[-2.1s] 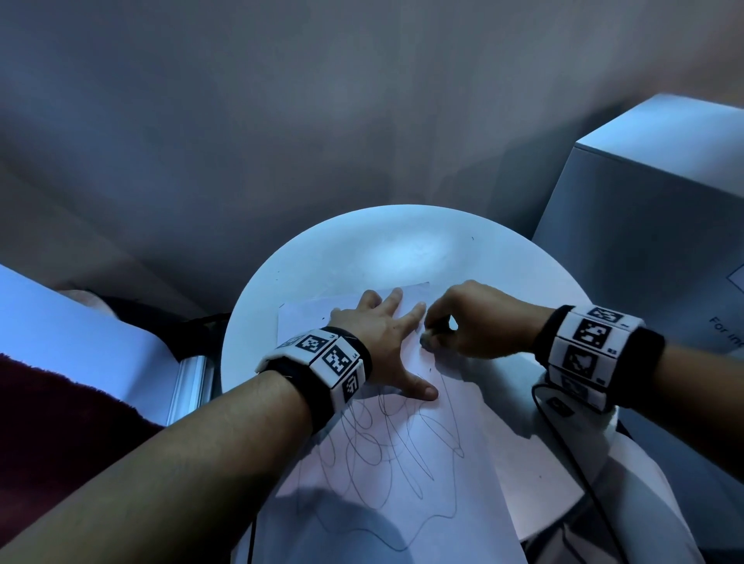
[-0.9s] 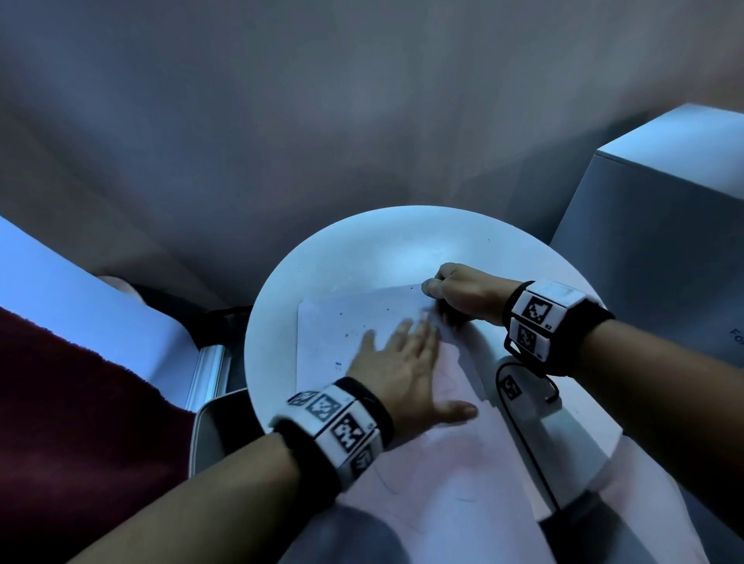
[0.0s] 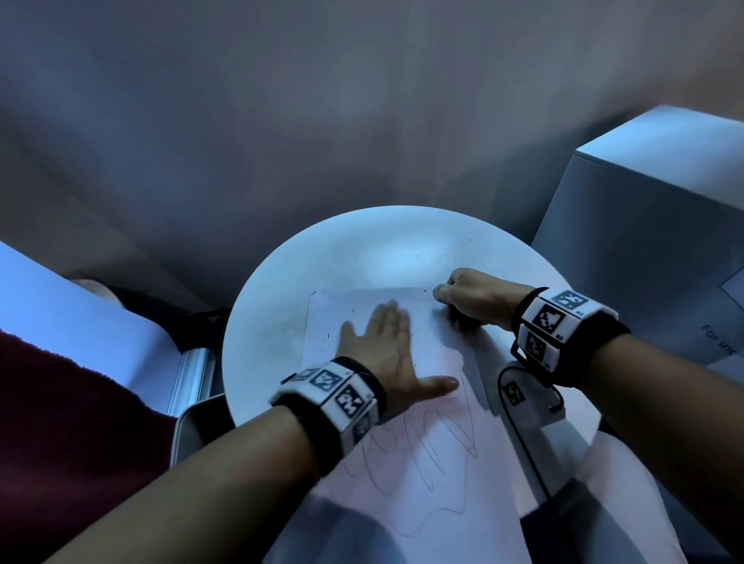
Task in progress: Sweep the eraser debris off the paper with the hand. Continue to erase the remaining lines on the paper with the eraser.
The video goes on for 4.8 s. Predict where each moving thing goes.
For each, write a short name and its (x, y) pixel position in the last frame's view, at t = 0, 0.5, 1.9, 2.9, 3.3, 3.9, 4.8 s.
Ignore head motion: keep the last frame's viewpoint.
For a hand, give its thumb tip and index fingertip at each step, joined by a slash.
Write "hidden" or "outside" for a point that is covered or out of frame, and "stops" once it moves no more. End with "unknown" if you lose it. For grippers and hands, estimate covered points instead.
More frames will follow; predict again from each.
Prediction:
white paper sheet with pencil scribbles: (395, 416) (394, 416) (394, 416) (394, 416) (394, 416) (404, 420) (429, 404)
left hand: (455, 383)/(408, 308) (390, 404)/(331, 333) (396, 359)/(346, 303) (368, 377)/(307, 321) (365, 347)/(314, 297) (356, 393)/(320, 322) (385, 404)/(365, 310)
right hand: (442, 294)/(451, 315) (441, 296)/(451, 317) (440, 294)/(448, 314) (441, 294)/(449, 316) (441, 293)/(450, 317) (444, 295)/(454, 321) (374, 365)/(379, 369)

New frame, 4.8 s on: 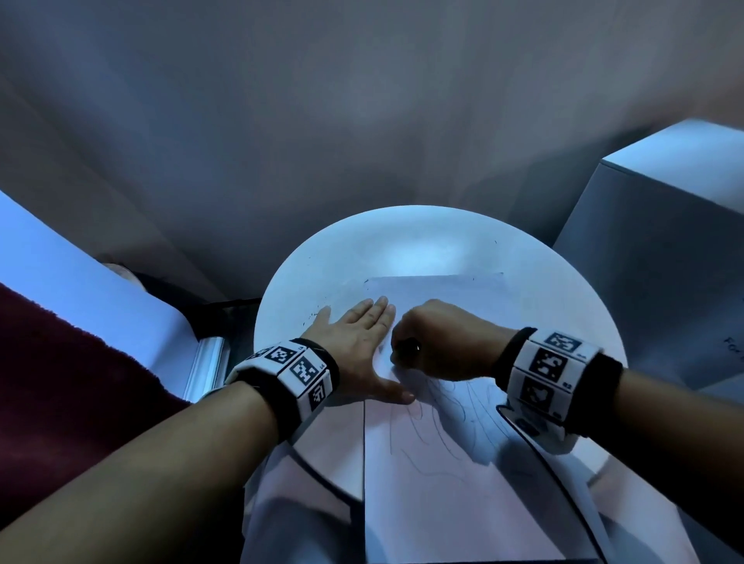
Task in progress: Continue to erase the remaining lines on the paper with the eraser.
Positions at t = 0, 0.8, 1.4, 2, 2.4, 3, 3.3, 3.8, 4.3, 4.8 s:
small eraser: (396, 358) (392, 368) (395, 344) (403, 339) (400, 363) (416, 329) (414, 355) (412, 335) (413, 371) (424, 336)
left hand: (412, 395)/(393, 305) (414, 402)/(392, 306) (414, 402)/(393, 305) (414, 400)/(392, 305) (414, 399)/(391, 304) (424, 400)/(408, 306) stops
right hand: (403, 357)/(407, 361) (393, 366)/(403, 370) (397, 343)/(405, 349) (402, 345)/(410, 348) (400, 360)/(416, 365) (419, 331)/(417, 333) (413, 353)/(417, 355) (414, 335)/(420, 340) (411, 375)/(419, 377) (420, 340)/(430, 343)

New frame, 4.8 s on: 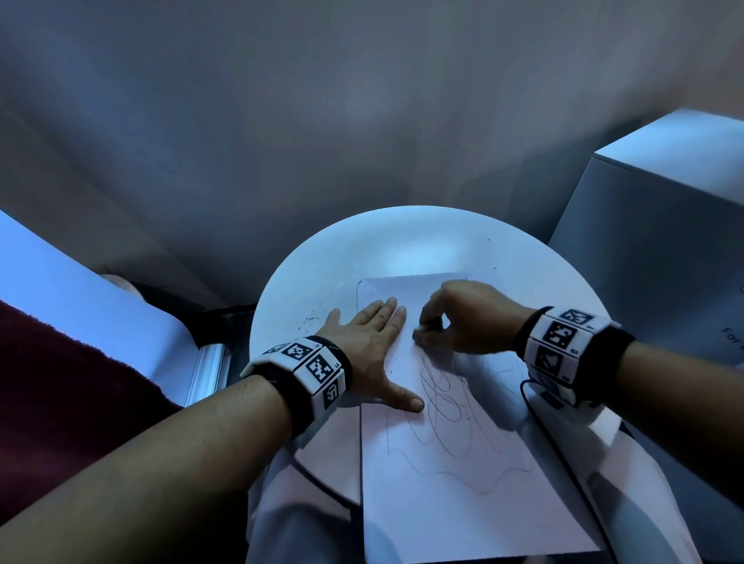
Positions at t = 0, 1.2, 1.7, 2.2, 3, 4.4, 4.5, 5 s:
small eraser: (418, 337) (418, 349) (419, 371) (423, 350) (431, 346) (432, 355) (437, 328) (427, 359)
left hand: (420, 405)/(403, 306) (425, 404)/(409, 302) (425, 404)/(410, 304) (425, 405)/(410, 303) (424, 405)/(409, 302) (442, 407)/(431, 307) stops
right hand: (415, 341)/(425, 344) (419, 346)/(426, 346) (418, 372)/(428, 374) (421, 353)/(433, 353) (429, 353)/(445, 355) (433, 355)/(441, 361) (437, 330)/(445, 336) (431, 356)/(441, 362)

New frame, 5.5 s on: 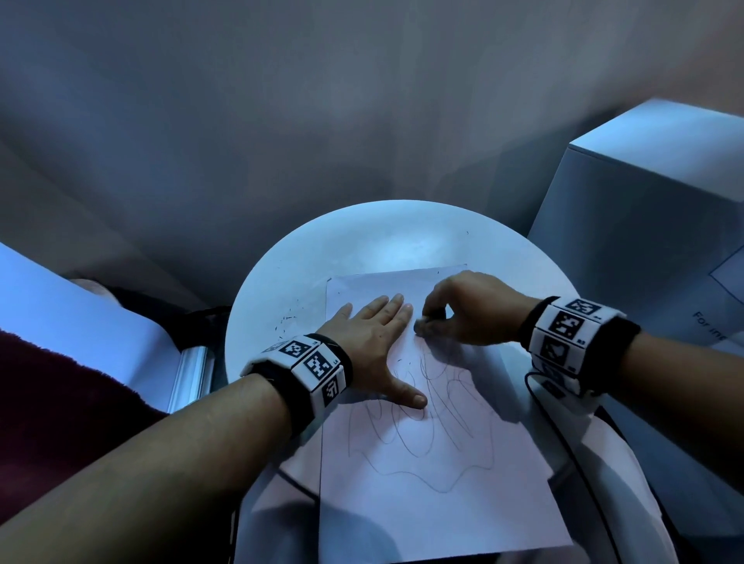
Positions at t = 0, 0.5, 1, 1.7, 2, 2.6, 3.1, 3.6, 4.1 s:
small eraser: (420, 327) (416, 353) (418, 358) (423, 326) (411, 359) (421, 334) (427, 368) (426, 335) (441, 314)
left hand: (422, 401)/(409, 302) (423, 400)/(410, 302) (424, 400)/(409, 301) (416, 392)/(411, 306) (425, 401)/(419, 308) (426, 402)/(413, 307) (427, 401)/(419, 308) (427, 401)/(419, 308) (438, 390)/(426, 313)
right hand: (418, 327)/(426, 328) (416, 347)/(427, 349) (417, 356)/(430, 355) (424, 328)/(428, 328) (415, 358)/(409, 364) (420, 336)/(425, 336) (424, 368)/(436, 367) (425, 338)/(439, 343) (440, 316)/(446, 314)

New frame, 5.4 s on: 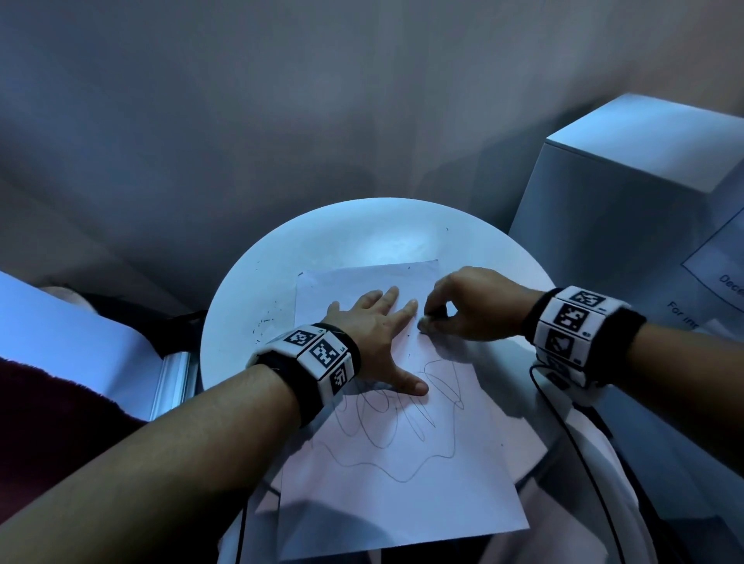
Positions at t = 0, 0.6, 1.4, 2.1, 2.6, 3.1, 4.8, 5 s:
small eraser: (423, 324) (423, 347) (432, 338) (432, 322) (439, 326) (447, 366) hidden hidden
left hand: (425, 388)/(413, 297) (425, 389)/(413, 298) (426, 390)/(412, 300) (437, 396)/(432, 301) (438, 397)/(435, 302) (438, 397)/(438, 303) (407, 398)/(338, 341) (498, 388)/(468, 307)
right hand: (423, 326)/(433, 327) (420, 348)/(433, 346) (433, 342)/(441, 343) (433, 331)/(436, 329) (441, 332)/(452, 332) (452, 364)/(469, 363) (440, 295)/(444, 308) (441, 289)/(443, 302)

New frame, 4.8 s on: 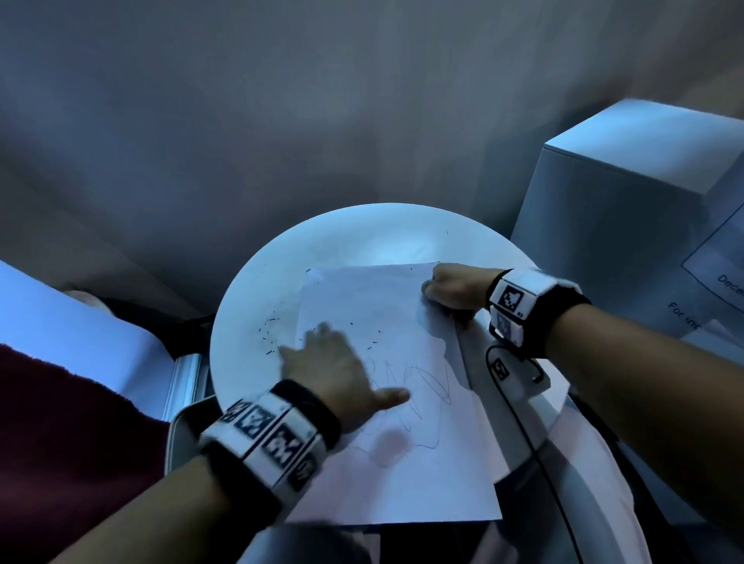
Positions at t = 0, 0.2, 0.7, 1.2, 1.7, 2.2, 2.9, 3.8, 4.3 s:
white paper sheet with pencil scribbles: (381, 377) (382, 377) (382, 379) (384, 379) (387, 380) (386, 381) (382, 383) (398, 382) (408, 370)
small eraser: hidden hidden hidden hidden hidden hidden hidden (424, 300) (341, 372)
left hand: (404, 392)/(340, 339) (492, 383)/(464, 306) (471, 369)/(429, 298) (472, 367)/(428, 299) (452, 362)/(401, 302) (450, 423)/(406, 342) (352, 387)/(285, 332) (357, 412)/(336, 325) (361, 415)/(339, 319)
right hand: (438, 295)/(441, 307) (439, 289)/(441, 301) (443, 291)/(444, 309) (442, 294)/(443, 312) (440, 290)/(444, 312) (439, 294)/(443, 311) (440, 295)/(444, 310) (421, 301)/(439, 308) (343, 370)/(360, 375)

